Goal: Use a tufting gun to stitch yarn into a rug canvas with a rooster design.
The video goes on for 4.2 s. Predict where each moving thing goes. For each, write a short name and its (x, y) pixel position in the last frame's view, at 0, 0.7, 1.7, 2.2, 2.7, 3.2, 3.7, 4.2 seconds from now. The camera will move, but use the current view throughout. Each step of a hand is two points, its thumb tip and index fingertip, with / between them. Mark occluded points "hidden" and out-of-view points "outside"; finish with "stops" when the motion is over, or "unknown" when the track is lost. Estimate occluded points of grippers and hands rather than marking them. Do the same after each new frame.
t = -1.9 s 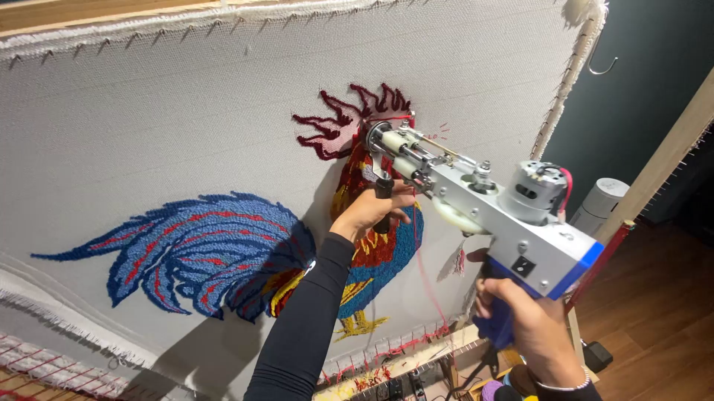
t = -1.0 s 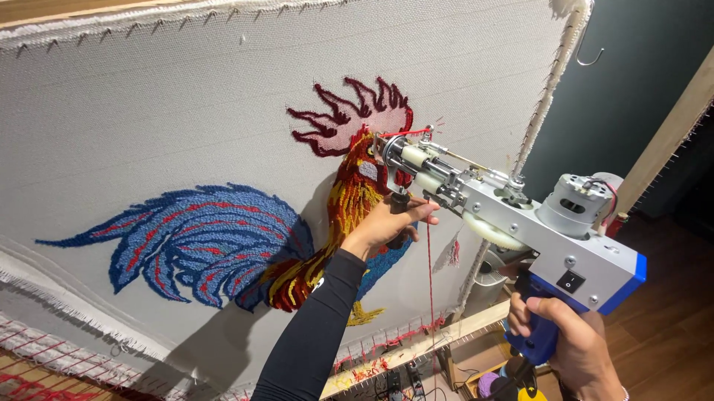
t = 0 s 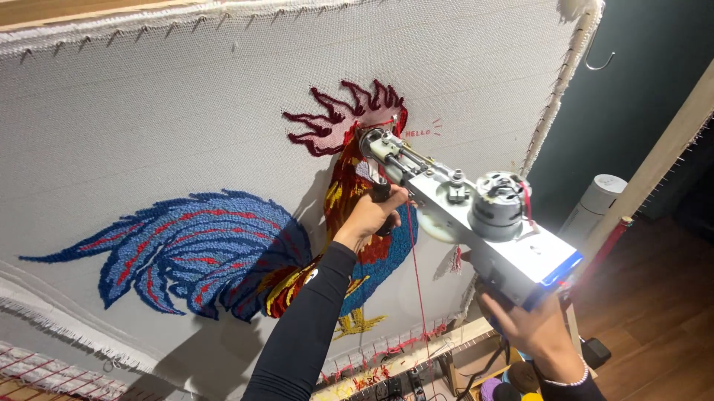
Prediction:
silver and blue tufting gun: (474, 223) (484, 216) (534, 234) (541, 237) (531, 233) (528, 231) (493, 218) (482, 214)
left hand: (405, 192)/(408, 197) (404, 184)/(405, 199) (429, 204)/(437, 201) (362, 148)/(375, 143) (418, 209)/(423, 188) (427, 202)/(428, 201) (416, 192)/(413, 193) (409, 179)/(403, 191)
right hand: (488, 299)/(489, 286) (478, 286)/(472, 276) (545, 308)/(527, 276) (552, 315)/(533, 286) (544, 312)/(520, 287) (542, 309)/(512, 279) (505, 292)/(499, 269) (480, 287)/(470, 274)

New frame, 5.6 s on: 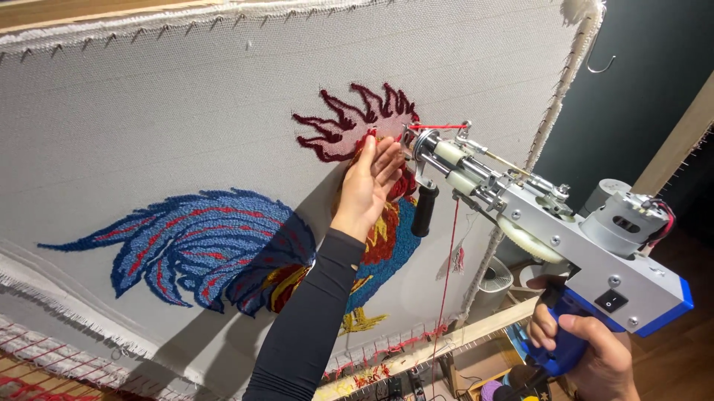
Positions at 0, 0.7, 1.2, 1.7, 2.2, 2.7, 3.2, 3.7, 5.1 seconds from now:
silver and blue tufting gun: (560, 239) (548, 239) (543, 238) (501, 213) (482, 217) (500, 213) (528, 213) (581, 242) (385, 262)
left hand: (369, 142)/(391, 139) (451, 213)/(452, 208) (448, 210)/(446, 206) (426, 184)/(429, 190) (419, 180)/(417, 191) (421, 179)/(427, 188) (430, 192)/(427, 187) (459, 206)/(464, 202) (323, 260)/(322, 255)
right hand: (571, 321)/(544, 283) (563, 319)/(540, 288) (559, 315)/(540, 291) (513, 288)/(502, 255) (505, 282)/(499, 267) (499, 286)/(486, 274) (529, 295)/(513, 295) (595, 327)/(557, 286) (394, 148)/(399, 146)

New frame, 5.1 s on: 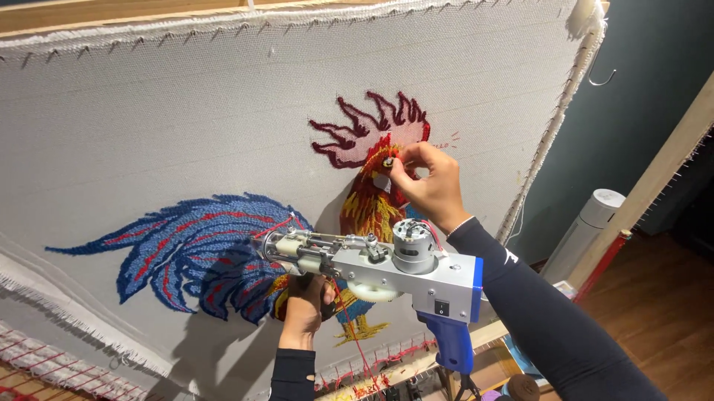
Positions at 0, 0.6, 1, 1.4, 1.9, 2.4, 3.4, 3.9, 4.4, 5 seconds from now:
silver and blue tufting gun: (385, 276) (378, 285) (375, 285) (382, 289) (384, 290) (411, 278) (346, 280) (388, 275) (429, 305) (460, 308)
red yarn strand: (357, 340) (357, 340) (357, 340) (357, 340) (357, 340) (357, 340) (682, 393) (627, 317) (656, 348) outside
left hand: (322, 273)/(321, 268) (314, 278)/(313, 273) (310, 278)/(314, 276) (313, 278)/(314, 274) (316, 277)/(317, 278) (337, 269)/(341, 274) (285, 287)/(284, 288) (337, 273)/(336, 280) (378, 283)/(382, 271) (413, 276)/(414, 263)
right hand: (395, 163)/(401, 161) (384, 164)/(389, 163) (386, 150)/(388, 148) (377, 138)/(385, 137) (395, 147)/(395, 145) (371, 309)/(358, 280) outside outside unknown

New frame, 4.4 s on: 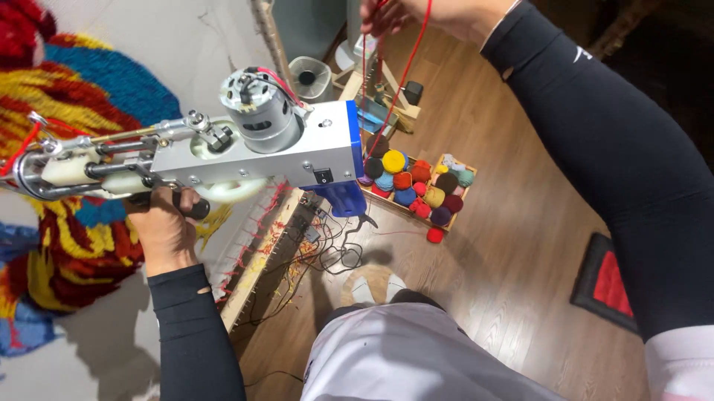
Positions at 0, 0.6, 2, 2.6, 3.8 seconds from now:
silver and blue tufting gun: (236, 159) (260, 139) (313, 109) (326, 84) (260, 3)
red yarn strand: (401, 46) (434, 74) (29, 230) stops
left hand: (169, 184)/(157, 170) (192, 148)/(181, 135) (237, 131)/(229, 120) (239, 132)/(241, 133) (136, 56)/(145, 60)

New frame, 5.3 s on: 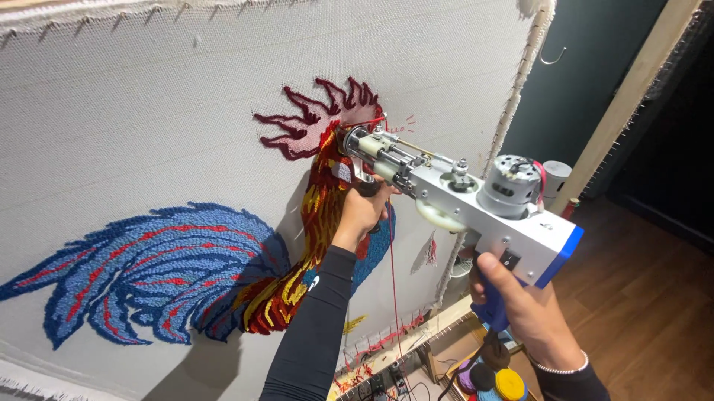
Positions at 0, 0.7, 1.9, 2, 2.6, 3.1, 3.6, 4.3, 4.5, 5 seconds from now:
silver and blue tufting gun: (469, 214) (465, 211) (507, 225) (513, 226) (527, 228) (511, 227) (504, 219) (471, 205) (474, 205) (491, 205)
left hand: (391, 185)/(390, 188) (380, 187)/(383, 184) (407, 194)/(406, 194) (412, 198)/(412, 199) (423, 202)/(424, 202) (414, 208)/(420, 208) (413, 204)/(412, 206) (389, 184)/(392, 180) (390, 180)/(397, 175) (399, 187)/(398, 180)
right hand: (484, 257)/(480, 257) (474, 256)/(449, 271) (524, 271)/(505, 270) (534, 277)/(507, 271) (555, 279)/(508, 270) (538, 277)/(504, 273) (528, 270)/(505, 270) (484, 253)/(455, 268) (489, 248)/(460, 264) (509, 256)/(495, 260)

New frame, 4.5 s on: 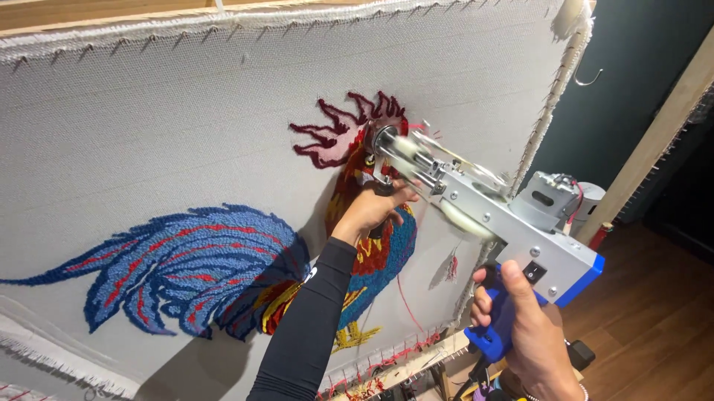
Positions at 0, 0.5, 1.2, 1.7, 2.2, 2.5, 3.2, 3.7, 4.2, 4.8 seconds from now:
silver and blue tufting gun: (496, 219) (514, 220) (536, 246) (528, 248) (495, 236) (482, 232) (489, 224) (497, 236) (544, 248) (547, 247)
left hand: (411, 190)/(419, 185) (420, 197)/(420, 191) (435, 217)/(435, 214) (432, 223)/(432, 221) (411, 205)/(412, 204) (406, 199)/(409, 198) (409, 192)/(410, 195) (412, 196)/(419, 193) (429, 209)/(439, 206) (368, 155)/(380, 151)
right hand: (510, 264)/(478, 278) (531, 273)/(515, 278) (565, 300)/(522, 294) (554, 297)/(528, 299) (498, 284)/(491, 285) (481, 283)/(483, 285) (501, 273)/(470, 287) (497, 286)/(497, 289) (564, 309)/(540, 278) (572, 311)/(540, 286)

